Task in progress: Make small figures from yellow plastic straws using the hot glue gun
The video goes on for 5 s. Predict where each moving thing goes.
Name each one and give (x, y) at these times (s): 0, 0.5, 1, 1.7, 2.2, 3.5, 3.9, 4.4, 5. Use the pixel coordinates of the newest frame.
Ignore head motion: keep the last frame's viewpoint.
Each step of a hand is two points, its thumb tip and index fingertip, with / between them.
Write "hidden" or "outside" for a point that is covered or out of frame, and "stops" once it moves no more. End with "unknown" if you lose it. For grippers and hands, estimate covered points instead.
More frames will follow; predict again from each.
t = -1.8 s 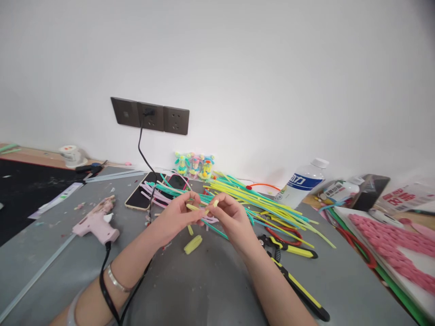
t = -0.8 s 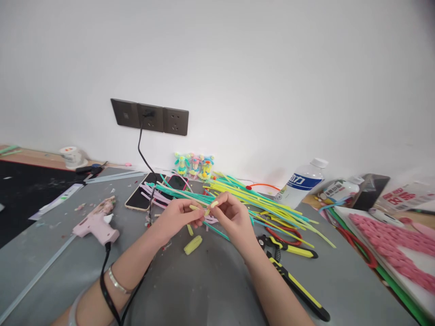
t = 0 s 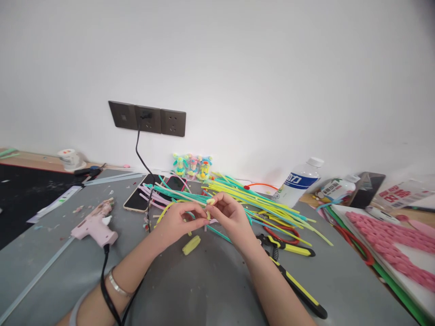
short folded yellow pipe cleaner: (208, 208) (210, 205) (203, 213) (201, 209) (201, 209) (200, 203) (200, 201) (202, 202) (205, 201)
left hand: (209, 219)/(207, 224) (207, 213)/(204, 221) (207, 211)/(201, 217) (203, 202)/(198, 208) (203, 202)/(200, 208) (196, 197)/(195, 200) (195, 194)/(193, 197) (196, 197)/(195, 199) (198, 199)/(197, 202)
right hand: (207, 206)/(212, 207) (212, 202)/(216, 202) (211, 208)/(206, 212) (207, 208)/(206, 213) (206, 207)/(201, 207) (207, 207)/(205, 206) (205, 206)/(205, 202) (205, 205)/(207, 206) (209, 203)/(210, 200)

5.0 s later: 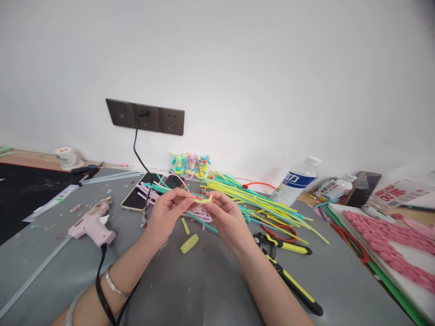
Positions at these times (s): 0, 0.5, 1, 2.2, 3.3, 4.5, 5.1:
thick yellow pipe-cleaner roll: (190, 244) (190, 244) (190, 244) (190, 244) (190, 244) (190, 244) (198, 227)
short folded yellow pipe cleaner: (203, 200) (203, 199) (201, 201) (200, 205) (202, 204) (208, 216) (209, 210)
left hand: (196, 198)/(195, 201) (195, 197)/(193, 199) (195, 197)/(194, 200) (194, 201)/(194, 204) (200, 201)/(196, 201) (190, 258)/(191, 242) (194, 229)/(203, 226)
right hand: (207, 202)/(208, 199) (208, 200)/(211, 197) (209, 201)/(209, 197) (202, 207)/(203, 206) (204, 206)/(205, 205) (212, 213)/(210, 216) (214, 207)/(213, 212)

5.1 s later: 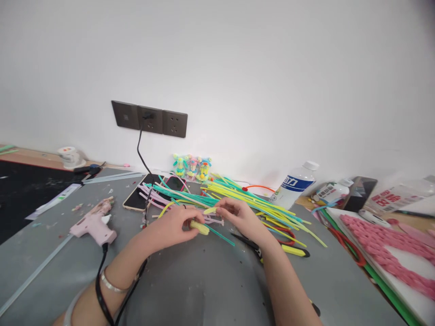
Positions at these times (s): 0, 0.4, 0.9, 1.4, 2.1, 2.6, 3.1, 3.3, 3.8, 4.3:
pink hot glue gun: (94, 225) (94, 225) (94, 225) (94, 225) (94, 225) (92, 219) (199, 180) (237, 197) (224, 210) (225, 211)
thick yellow pipe-cleaner roll: (200, 227) (203, 214) (202, 211) (203, 208) (198, 205) (194, 202) (194, 199) stops
short folded yellow pipe cleaner: (210, 211) (214, 207) (205, 240) stops
left hand: (195, 229)/(203, 227) (202, 216)/(202, 211) (200, 212)/(203, 207) (201, 210)/(199, 207) (197, 209)/(196, 207) (194, 205)/(192, 204) (195, 198)/(195, 192) (194, 200)/(192, 199) stops
right hand: (215, 208)/(214, 213) (219, 204)/(220, 207) (205, 224)/(205, 222) (203, 210)/(204, 209) (135, 252)/(131, 221) (93, 237)/(106, 201) (197, 188)/(178, 190) (235, 205)/(221, 204) (224, 219)/(218, 229) (223, 219)/(213, 225)

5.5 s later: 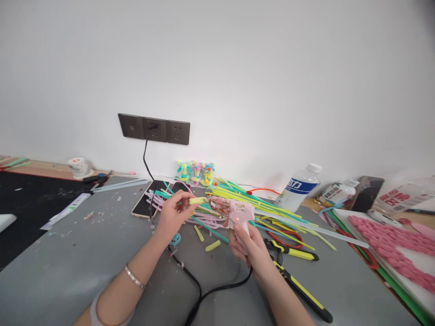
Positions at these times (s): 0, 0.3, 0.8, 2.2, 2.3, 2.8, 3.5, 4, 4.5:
pink hot glue gun: (237, 214) (240, 212) (235, 217) (237, 215) (238, 215) (244, 204) (82, 223) (102, 233) (102, 233)
thick yellow pipe-cleaner roll: (197, 201) (197, 200) (198, 202) (196, 201) (197, 201) (199, 202) (206, 213) (204, 209) (202, 205)
left hand: (197, 204)/(196, 201) (196, 203)/(195, 201) (197, 205)/(198, 203) (195, 204)/(196, 202) (194, 205)/(196, 201) (196, 204)/(197, 203) (204, 216)/(202, 215) (199, 203)/(200, 196) (200, 207)/(198, 206)
right hand: (234, 222)/(226, 229) (236, 221)/(230, 230) (233, 225)/(226, 234) (233, 223)/(228, 232) (232, 223)/(228, 232) (249, 208)/(244, 229) (84, 245)/(98, 203) (168, 217)/(162, 220) (216, 247)/(211, 249)

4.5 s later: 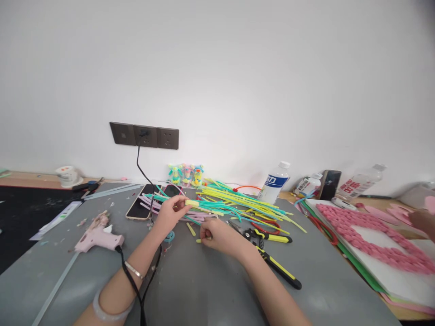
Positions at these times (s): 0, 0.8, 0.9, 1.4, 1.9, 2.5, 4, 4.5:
thick yellow pipe-cleaner roll: (192, 204) (194, 205) (195, 206) (195, 206) (194, 206) (191, 202) (197, 209) (198, 212)
short folded yellow pipe cleaner: (201, 240) (210, 200) (210, 200) (209, 200) (209, 198) (212, 212) (205, 233) (205, 233)
short folded yellow pipe cleaner: (191, 229) (191, 229) (191, 229) (191, 229) (191, 229) (191, 229) (209, 204) (204, 207)
left hand: (191, 205)/(189, 205) (194, 207)/(192, 206) (194, 207)/(192, 206) (194, 207)/(192, 207) (193, 208)/(192, 207) (190, 204)/(189, 203) (197, 211)/(195, 210) (199, 214)/(198, 213)
right hand: (207, 240)/(203, 242) (209, 201)/(208, 197) (209, 201)/(207, 195) (208, 201)/(213, 203) (210, 200)/(212, 197) (206, 211)/(207, 209) (207, 202)/(210, 207) (203, 207)/(206, 212)

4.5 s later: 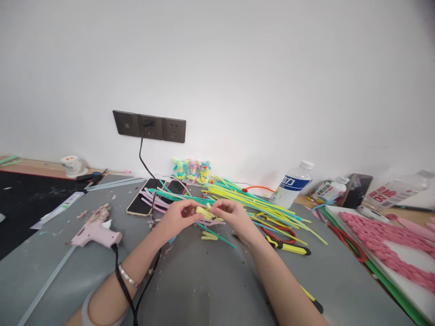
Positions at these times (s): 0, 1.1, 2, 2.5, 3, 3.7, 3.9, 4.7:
thick yellow pipe-cleaner roll: (203, 212) (202, 209) (205, 215) (206, 217) (203, 211) (205, 210) (201, 205) (196, 203)
short folded yellow pipe cleaner: (209, 207) (208, 211) (208, 218) (209, 220) hidden hidden hidden hidden
left hand: (204, 215)/(203, 213) (202, 211)/(199, 209) (206, 218)/(203, 216) (205, 219)/(202, 218) (201, 213)/(202, 211) (204, 213)/(203, 208) (200, 206)/(197, 205) (194, 204)/(191, 202)
right hand: (208, 207)/(212, 213) (209, 208)/(212, 214) (206, 212)/(210, 216) (206, 211)/(211, 216) (209, 210)/(207, 209) (206, 213)/(207, 209) (207, 219)/(208, 212) (213, 237)/(211, 236)

